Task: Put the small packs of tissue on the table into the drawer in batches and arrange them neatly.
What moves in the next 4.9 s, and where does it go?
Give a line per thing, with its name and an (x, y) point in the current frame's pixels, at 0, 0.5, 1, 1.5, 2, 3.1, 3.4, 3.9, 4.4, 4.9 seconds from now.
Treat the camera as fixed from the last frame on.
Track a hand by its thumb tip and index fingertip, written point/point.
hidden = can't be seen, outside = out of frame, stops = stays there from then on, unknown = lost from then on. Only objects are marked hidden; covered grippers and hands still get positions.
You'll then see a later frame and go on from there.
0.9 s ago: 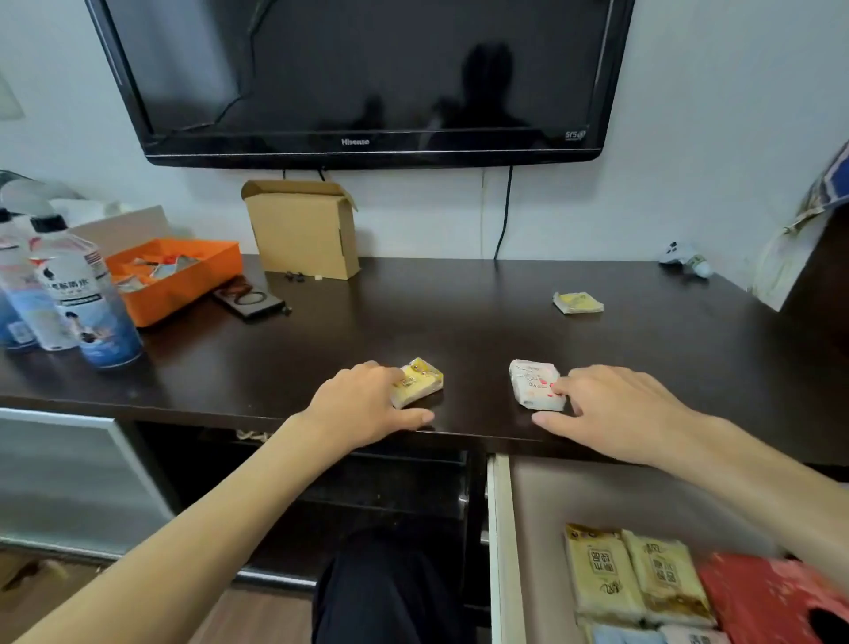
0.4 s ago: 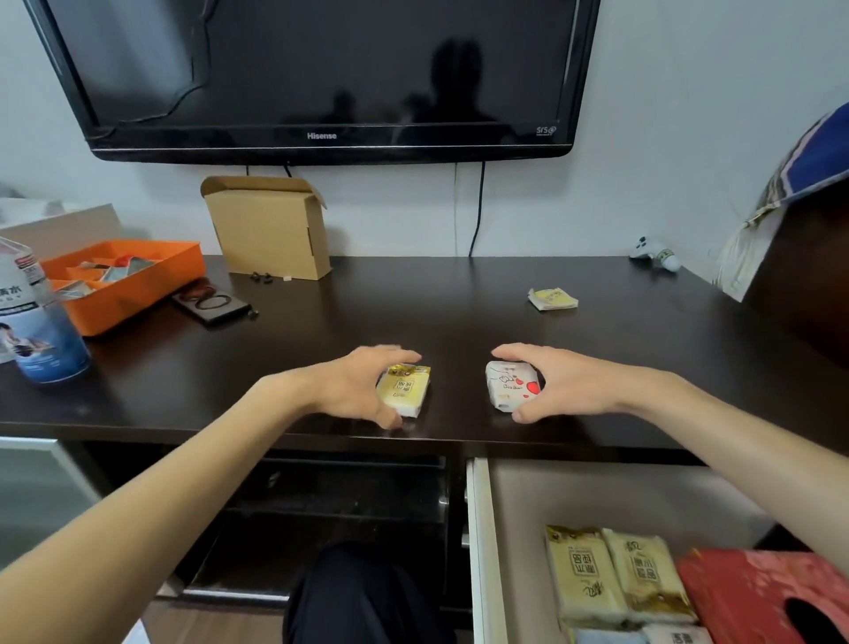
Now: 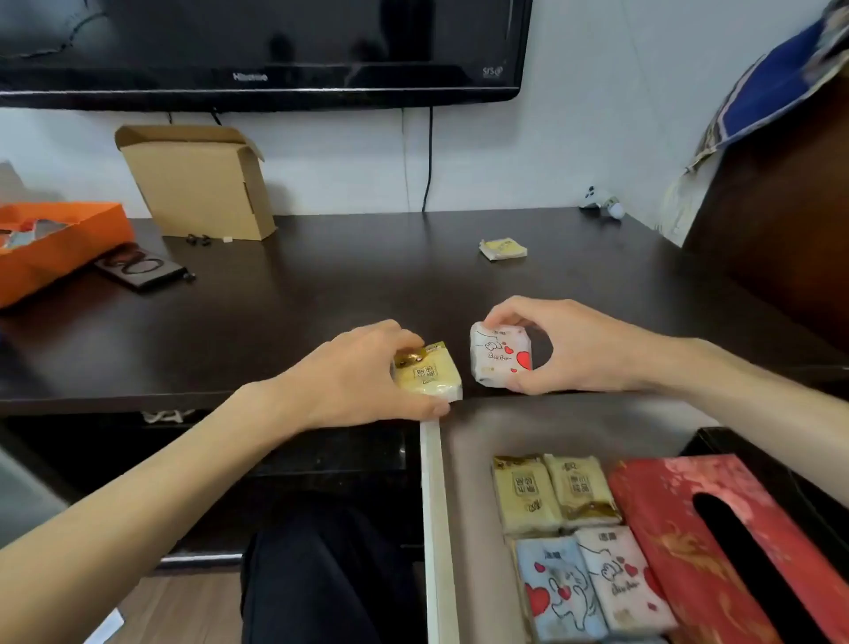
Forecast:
yellow tissue pack: (427, 373) outside outside outside outside stops
white tissue pack with red hearts: (500, 355) (574, 494) outside outside outside stops
small opened yellow tissue pack: (503, 248) (503, 248) (503, 248) (503, 248) (503, 248) (513, 281) (583, 346) (587, 479) (591, 486) (595, 490)
left hand: (451, 408)/(427, 350) outside/(611, 611) outside outside (596, 625)/(580, 598) (483, 295)/(481, 287) (538, 376)/(542, 372) (537, 513)/(538, 473) (542, 513)/(538, 470) (547, 512)/(541, 475)

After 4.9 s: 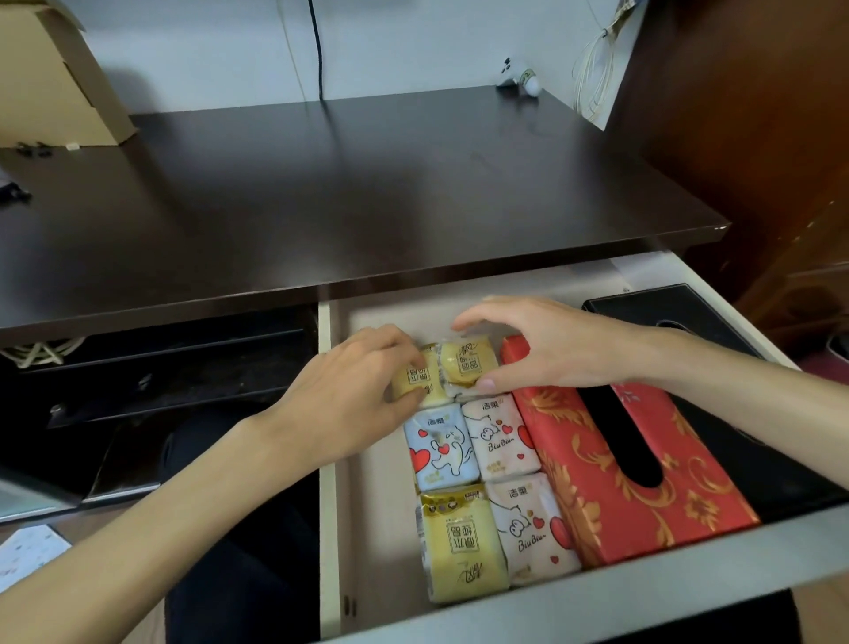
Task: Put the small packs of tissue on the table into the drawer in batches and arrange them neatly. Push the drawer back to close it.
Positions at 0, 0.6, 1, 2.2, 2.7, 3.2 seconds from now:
small opened yellow tissue pack: (468, 363) (488, 392) (488, 392) hidden hidden hidden
drawer with silver trim: (557, 425) (563, 434) (556, 426) (513, 320) (504, 317) (479, 294)
left hand: (428, 389)/(427, 358) outside/(571, 581) outside/(525, 561) (371, 431)/(334, 375) (367, 356)/(328, 323) (387, 339)/(331, 298)
right hand: (475, 379)/(450, 322) (698, 597)/(632, 495) (691, 578)/(654, 497) (647, 338)/(758, 298) (635, 282)/(693, 260) (562, 286)/(606, 254)

